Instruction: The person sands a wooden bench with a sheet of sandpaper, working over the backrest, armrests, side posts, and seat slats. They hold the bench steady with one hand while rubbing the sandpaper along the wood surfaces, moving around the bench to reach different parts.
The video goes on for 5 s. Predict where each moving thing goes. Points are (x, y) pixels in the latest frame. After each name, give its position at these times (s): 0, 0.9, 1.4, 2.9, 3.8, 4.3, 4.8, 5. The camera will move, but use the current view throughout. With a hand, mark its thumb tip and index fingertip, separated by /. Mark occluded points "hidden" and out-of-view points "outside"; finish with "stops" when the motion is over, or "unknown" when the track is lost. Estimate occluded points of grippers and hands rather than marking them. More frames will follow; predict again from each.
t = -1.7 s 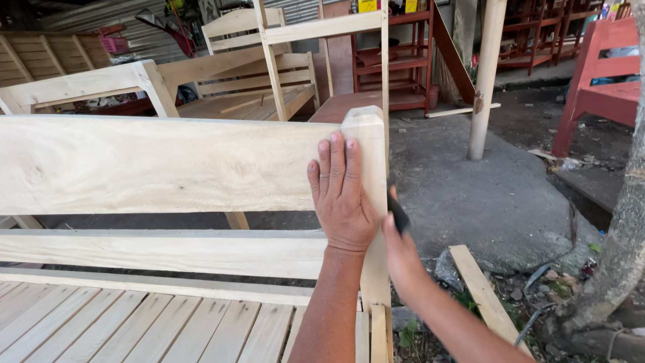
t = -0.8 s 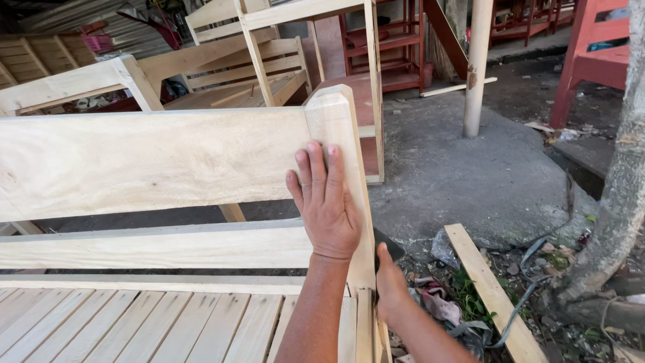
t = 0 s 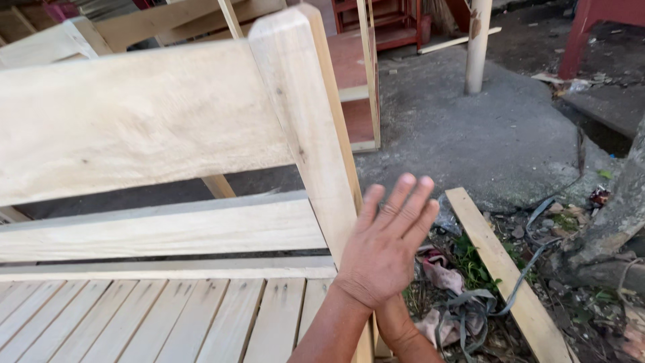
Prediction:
dark sandpaper sheet: (401, 224) (430, 271) (380, 257) (401, 326) (401, 334) (394, 292) (384, 289) (399, 284)
left hand: (408, 240)/(430, 203) (401, 212)/(400, 224) (372, 239)/(375, 197) (409, 260)/(414, 246) (410, 259)/(420, 245) (355, 242)/(347, 204) (357, 237)/(352, 202) (359, 236)/(358, 203)
right hand: (381, 257)/(363, 250) (407, 319)/(421, 260) (372, 256)/(374, 225) (388, 313)/(375, 313) (392, 323)/(376, 324) (386, 301)/(387, 280) (387, 304)/(387, 292) (384, 305)/(375, 293)

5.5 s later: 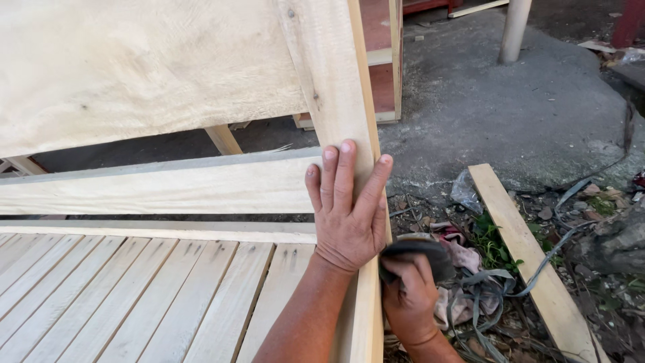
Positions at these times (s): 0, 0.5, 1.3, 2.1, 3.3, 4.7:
dark sandpaper sheet: (417, 255) (417, 271) (413, 254) (425, 298) (422, 241) (418, 233)
left hand: (378, 195)/(383, 158) (379, 196)/(391, 158) (378, 191)/(393, 158) (378, 192)/(392, 158) (385, 193)/(397, 164) (371, 190)/(388, 154)
right hand: (396, 272)/(388, 260) (399, 284)/(389, 270) (398, 284)/(395, 274) (400, 306)/(398, 298) (398, 266)/(397, 260) (398, 262)/(397, 257)

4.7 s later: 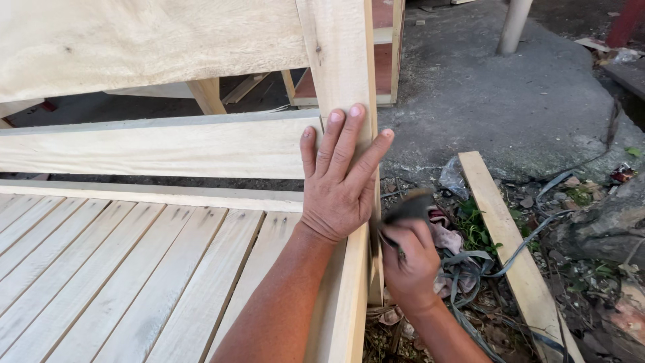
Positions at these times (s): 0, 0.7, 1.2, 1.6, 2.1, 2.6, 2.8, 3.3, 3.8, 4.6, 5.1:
dark sandpaper sheet: (408, 210) (408, 283) (407, 281) (407, 272) (398, 213) (399, 196) (395, 154) (390, 142) (387, 244) (392, 306) (394, 295)
left hand: (366, 163)/(386, 128) (369, 165)/(387, 130) (370, 165)/(389, 132) (371, 168)/(389, 134) (345, 159)/(332, 118) (341, 157)/(333, 118) (333, 157)/(326, 118) (335, 155)/(327, 115) (335, 155)/(326, 113) (364, 198)/(364, 159) (368, 209)/(374, 209)
right hand: (387, 238)/(386, 232) (388, 292)/(383, 284) (387, 286)/(381, 280) (383, 282)/(379, 273) (380, 228)/(379, 222) (378, 221)/(378, 213) (373, 191)/(374, 183) (368, 162)/(391, 125) (389, 269)/(383, 246) (379, 300)/(367, 309) (383, 296)/(372, 311)

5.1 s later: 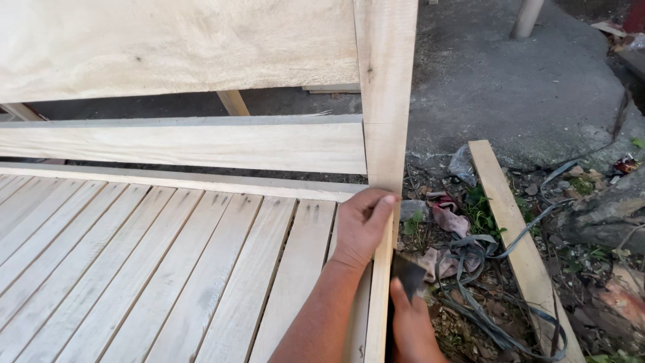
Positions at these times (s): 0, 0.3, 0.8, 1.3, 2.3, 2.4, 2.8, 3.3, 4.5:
dark sandpaper sheet: (407, 274) (414, 272) (404, 280) (404, 265) (405, 275) (405, 276) (402, 262) (414, 255) (413, 239)
left hand: (391, 199)/(396, 199) (405, 205)/(406, 201) (407, 206)/(407, 201) (407, 208)/(408, 205) (404, 207)/(410, 205) (404, 205)/(412, 204) (406, 205)/(412, 205) (411, 208)/(413, 208) (405, 205)/(410, 206)
right hand: (397, 275)/(386, 288) (403, 265)/(388, 267) (410, 244)/(395, 246) (410, 240)/(395, 242) (392, 257)/(379, 256) (398, 258)/(385, 257) (395, 236)/(383, 234) (393, 241)/(384, 240) (412, 247)/(393, 245)

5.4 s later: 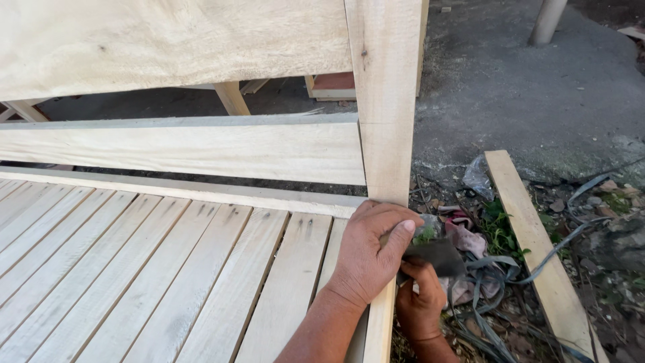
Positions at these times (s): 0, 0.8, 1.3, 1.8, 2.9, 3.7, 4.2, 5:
dark sandpaper sheet: (435, 259) (437, 267) (435, 259) (433, 263) (408, 259) (415, 211) (405, 58) (427, 189)
left hand: (412, 222)/(418, 221) (414, 225)/(416, 218) (416, 227)/(418, 219) (419, 226)/(417, 218) (418, 228)/(419, 223) (360, 200)/(367, 189) (354, 203)/(356, 179) (372, 200)/(353, 153)
right hand: (413, 277)/(407, 264) (415, 285)/(418, 279) (414, 283)/(414, 274) (415, 288)/(413, 278) (410, 246)/(416, 265) (428, 230)/(418, 188) (393, 126)/(397, 70) (412, 170)/(416, 133)

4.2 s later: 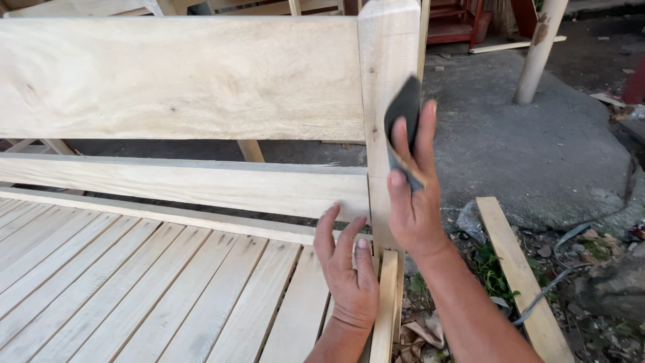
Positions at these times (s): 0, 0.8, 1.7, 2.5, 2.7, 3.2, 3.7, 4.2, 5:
dark sandpaper sheet: (404, 131) (422, 233) (438, 69) (429, 43) (422, 110) (414, 142) (415, 196) (408, 209) (398, 285)
left hand: (361, 241)/(362, 221) (376, 240)/(360, 198) (377, 240)/(364, 201) (379, 219)/(359, 177) (384, 167)/(354, 126) (357, 192)/(352, 155) (339, 191)/(351, 159) (327, 220)/(324, 184) (302, 240)/(307, 224)
right hand: (395, 181)/(398, 139) (410, 216)/(413, 184) (419, 79)/(420, 27) (415, 47)/outside (411, 116)/(407, 64) (381, 183)/(355, 133) (404, 224)/(359, 201) (399, 228)/(348, 214) (367, 305)/(347, 286)

